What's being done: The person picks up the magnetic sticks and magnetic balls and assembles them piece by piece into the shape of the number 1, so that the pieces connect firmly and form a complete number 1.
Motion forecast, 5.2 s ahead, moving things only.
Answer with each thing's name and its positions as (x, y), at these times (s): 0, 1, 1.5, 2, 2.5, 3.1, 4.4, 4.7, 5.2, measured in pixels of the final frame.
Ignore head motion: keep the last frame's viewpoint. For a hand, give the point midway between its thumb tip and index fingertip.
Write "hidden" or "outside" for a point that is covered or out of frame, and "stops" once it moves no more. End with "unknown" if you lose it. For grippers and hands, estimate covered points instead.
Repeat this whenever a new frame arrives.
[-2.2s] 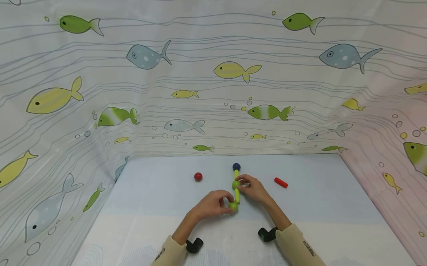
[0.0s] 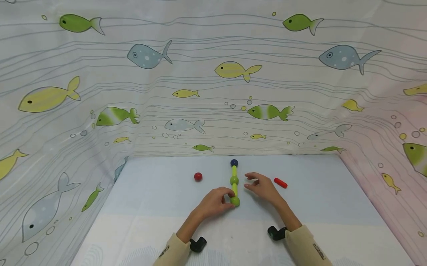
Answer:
red magnetic stick: (281, 183) (281, 183) (280, 182) (281, 182) (280, 183) (268, 189) (248, 202) (245, 203) (242, 208)
right hand: (242, 182) (269, 180) (276, 182) (278, 184) (277, 186) (264, 191) (244, 205) (242, 206) (238, 210)

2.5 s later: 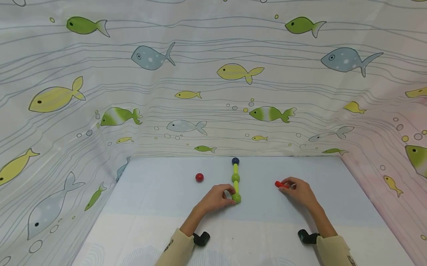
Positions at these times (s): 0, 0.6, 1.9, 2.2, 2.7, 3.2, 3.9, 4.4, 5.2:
red magnetic stick: (282, 185) (269, 191) (249, 203) (246, 204) (243, 209) (238, 210) stops
left hand: (232, 200) (233, 200) (234, 199) (234, 199) (234, 198) (234, 198) (233, 198) (232, 198) (220, 191)
right hand: (278, 187) (266, 193) (245, 206) (243, 207) (239, 210) (237, 209) (235, 198) stops

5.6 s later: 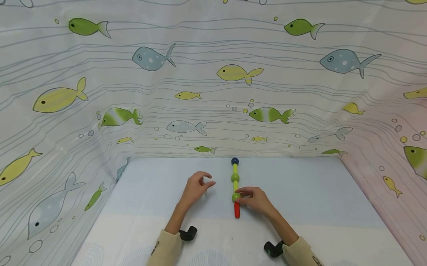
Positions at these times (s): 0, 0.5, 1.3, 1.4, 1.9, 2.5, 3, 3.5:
red magnetic ball: (199, 178) (199, 178) (198, 178) (198, 178) (204, 183) (219, 201) (231, 218) (234, 222)
left hand: (209, 182) (201, 179) (195, 178) (195, 178) (202, 184) (217, 202) (229, 219) (233, 224)

